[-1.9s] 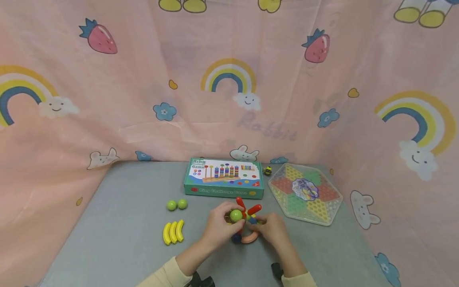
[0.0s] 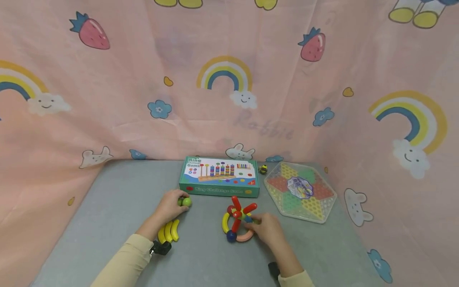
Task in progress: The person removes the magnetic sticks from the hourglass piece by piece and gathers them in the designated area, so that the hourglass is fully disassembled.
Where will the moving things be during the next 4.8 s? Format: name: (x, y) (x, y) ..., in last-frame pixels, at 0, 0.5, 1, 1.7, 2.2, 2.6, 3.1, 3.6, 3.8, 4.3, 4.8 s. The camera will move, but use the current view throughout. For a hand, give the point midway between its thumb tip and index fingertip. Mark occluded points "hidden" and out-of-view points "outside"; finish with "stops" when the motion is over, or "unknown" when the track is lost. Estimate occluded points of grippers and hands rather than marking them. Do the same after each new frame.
red magnetic stick: (250, 208) (250, 208) (250, 208) (250, 208) (249, 207) (249, 206) (257, 205) (270, 218) (276, 224) (279, 230) (279, 233)
red magnetic stick: (237, 214) (237, 214) (237, 214) (237, 214) (237, 214) (237, 214) (234, 214) (230, 214) (229, 214) stops
green magnetic ball: (242, 214) (242, 214) (242, 214) (242, 214) (240, 214) (239, 214) (238, 215) (237, 217) (237, 217) (234, 219) (233, 220)
red magnetic stick: (236, 226) (236, 226) (236, 226) (236, 226) (236, 226) (236, 226) (232, 226) (229, 226) (227, 226) (224, 223) (224, 223)
blue magnetic stick: (248, 219) (248, 219) (248, 219) (248, 219) (248, 219) (248, 219) (245, 223) (243, 226) (242, 226) (237, 230) (236, 232)
left hand: (196, 202) (199, 198) (223, 212) (237, 226) (237, 228) (237, 227) (236, 226) (233, 225) (232, 225) (230, 222) (229, 223)
right hand: (253, 222) (253, 222) (252, 222) (254, 212) (249, 206) (250, 206) (258, 200) (274, 213) (279, 220) (283, 227) (283, 213)

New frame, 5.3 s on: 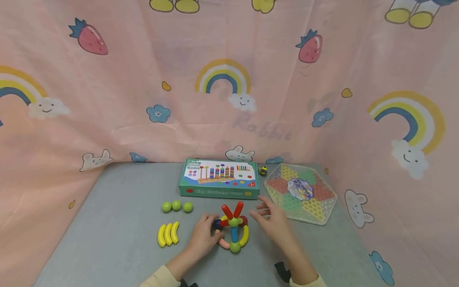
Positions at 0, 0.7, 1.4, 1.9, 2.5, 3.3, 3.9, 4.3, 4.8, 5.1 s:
red magnetic stick: (238, 209) (244, 211) (266, 219) (284, 225) (284, 232) stops
red magnetic stick: (227, 211) (229, 213) (231, 210) (234, 209) (234, 210) (236, 210) (237, 209) (238, 208) (259, 208) (279, 216)
blue magnetic stick: (235, 234) (231, 237) (227, 233) (223, 230) (221, 229) (222, 227) stops
left hand: (229, 223) (238, 229) (234, 228) (230, 226) stops
right hand: (259, 203) (245, 212) (272, 214) (291, 220) (290, 228) (288, 217) (248, 207) (240, 209) (259, 206) (283, 214)

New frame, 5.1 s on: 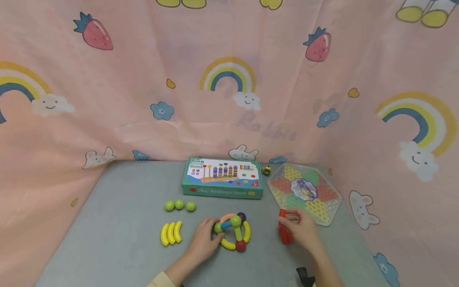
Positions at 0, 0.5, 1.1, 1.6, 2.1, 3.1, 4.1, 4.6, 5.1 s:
red magnetic stick: (283, 217) (294, 230) stops
green magnetic ball: (235, 221) (235, 221) (235, 221) (235, 219) (235, 218) (226, 220) (203, 205) stops
left hand: (229, 226) (229, 226) (229, 225) (244, 227) (248, 229) (239, 222) (214, 205) (216, 199) (235, 226)
right hand: (286, 214) (300, 227) (300, 223) (261, 221) (247, 218) stops

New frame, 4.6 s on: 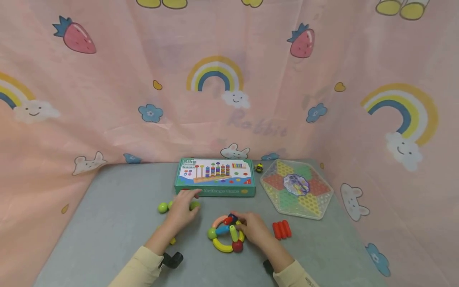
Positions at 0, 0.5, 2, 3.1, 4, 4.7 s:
lime green magnetic stick: (234, 233) (234, 233) (236, 234) (261, 219) (288, 219) (292, 226)
left hand: (209, 199) (228, 224) (228, 230) (225, 223) (228, 227) (227, 227)
right hand: (239, 219) (241, 219) (240, 236) (267, 214) (292, 216) (298, 224)

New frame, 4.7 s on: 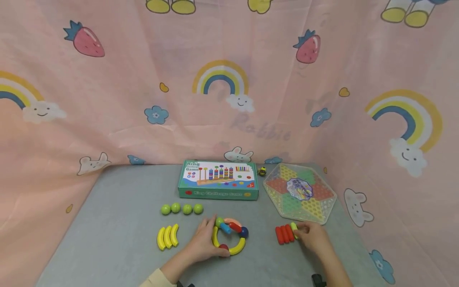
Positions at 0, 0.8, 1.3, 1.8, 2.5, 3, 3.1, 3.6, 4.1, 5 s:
red magnetic stick: (235, 227) (236, 227) (236, 228) (236, 228) (235, 223) (239, 220) (239, 220) (247, 215) (268, 213) (295, 217)
right hand: (301, 228) (293, 216) (275, 218) (251, 222) (242, 226) (245, 224) (245, 223) (252, 216) (272, 213) (300, 217)

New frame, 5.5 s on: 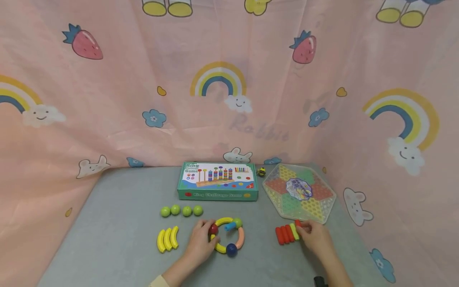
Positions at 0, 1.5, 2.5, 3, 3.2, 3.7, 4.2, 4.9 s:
blue magnetic stick: (230, 226) (230, 226) (233, 227) (234, 227) (232, 227) (232, 224) (249, 214) (289, 222)
left hand: (225, 228) (227, 230) (232, 232) (230, 235) stops
right hand: (305, 227) (304, 223) (257, 214) (244, 221) (241, 224) (239, 225) (255, 215) (295, 221)

